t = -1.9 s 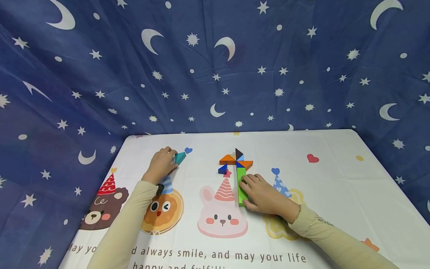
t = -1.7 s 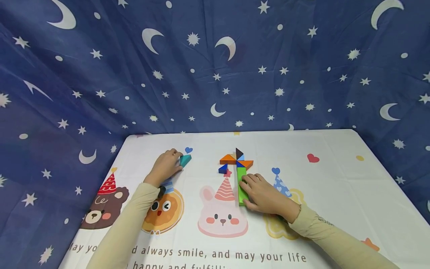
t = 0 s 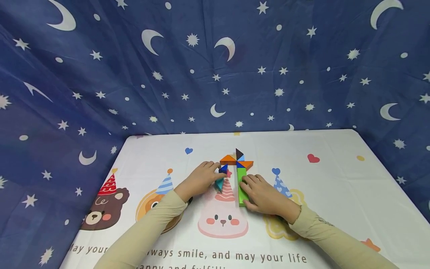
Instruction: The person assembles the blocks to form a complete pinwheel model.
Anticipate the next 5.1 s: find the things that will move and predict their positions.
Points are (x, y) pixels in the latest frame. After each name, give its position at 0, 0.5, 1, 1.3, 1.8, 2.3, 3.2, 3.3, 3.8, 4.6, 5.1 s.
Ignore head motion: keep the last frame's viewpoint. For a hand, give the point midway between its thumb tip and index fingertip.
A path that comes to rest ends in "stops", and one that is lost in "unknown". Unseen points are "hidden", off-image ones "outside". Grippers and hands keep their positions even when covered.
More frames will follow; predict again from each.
teal triangle block: (220, 184) (229, 180) (231, 173) (233, 174) (233, 171) (233, 169) (232, 169) (232, 169) (231, 172) (227, 171) (233, 173)
left hand: (220, 179) (224, 179) (228, 176) (230, 174) (229, 172) (227, 171) (223, 171) (224, 172) (226, 173) (222, 170) (229, 178)

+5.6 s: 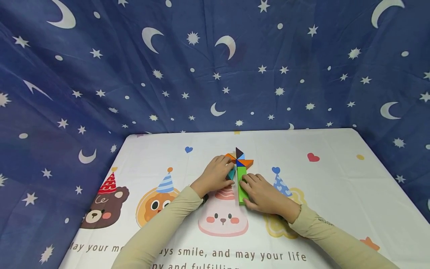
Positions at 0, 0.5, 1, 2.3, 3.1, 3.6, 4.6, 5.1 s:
left hand: (233, 175) (233, 171) (231, 168) (218, 166) (213, 171) (212, 169) (220, 168) (220, 167)

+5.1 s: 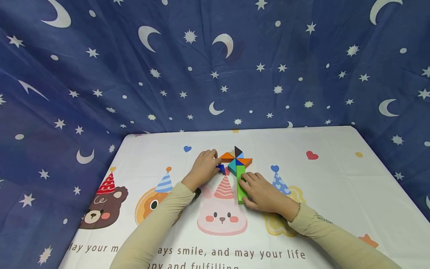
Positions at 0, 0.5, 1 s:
dark blue triangle block: (221, 168) (224, 164) (230, 161)

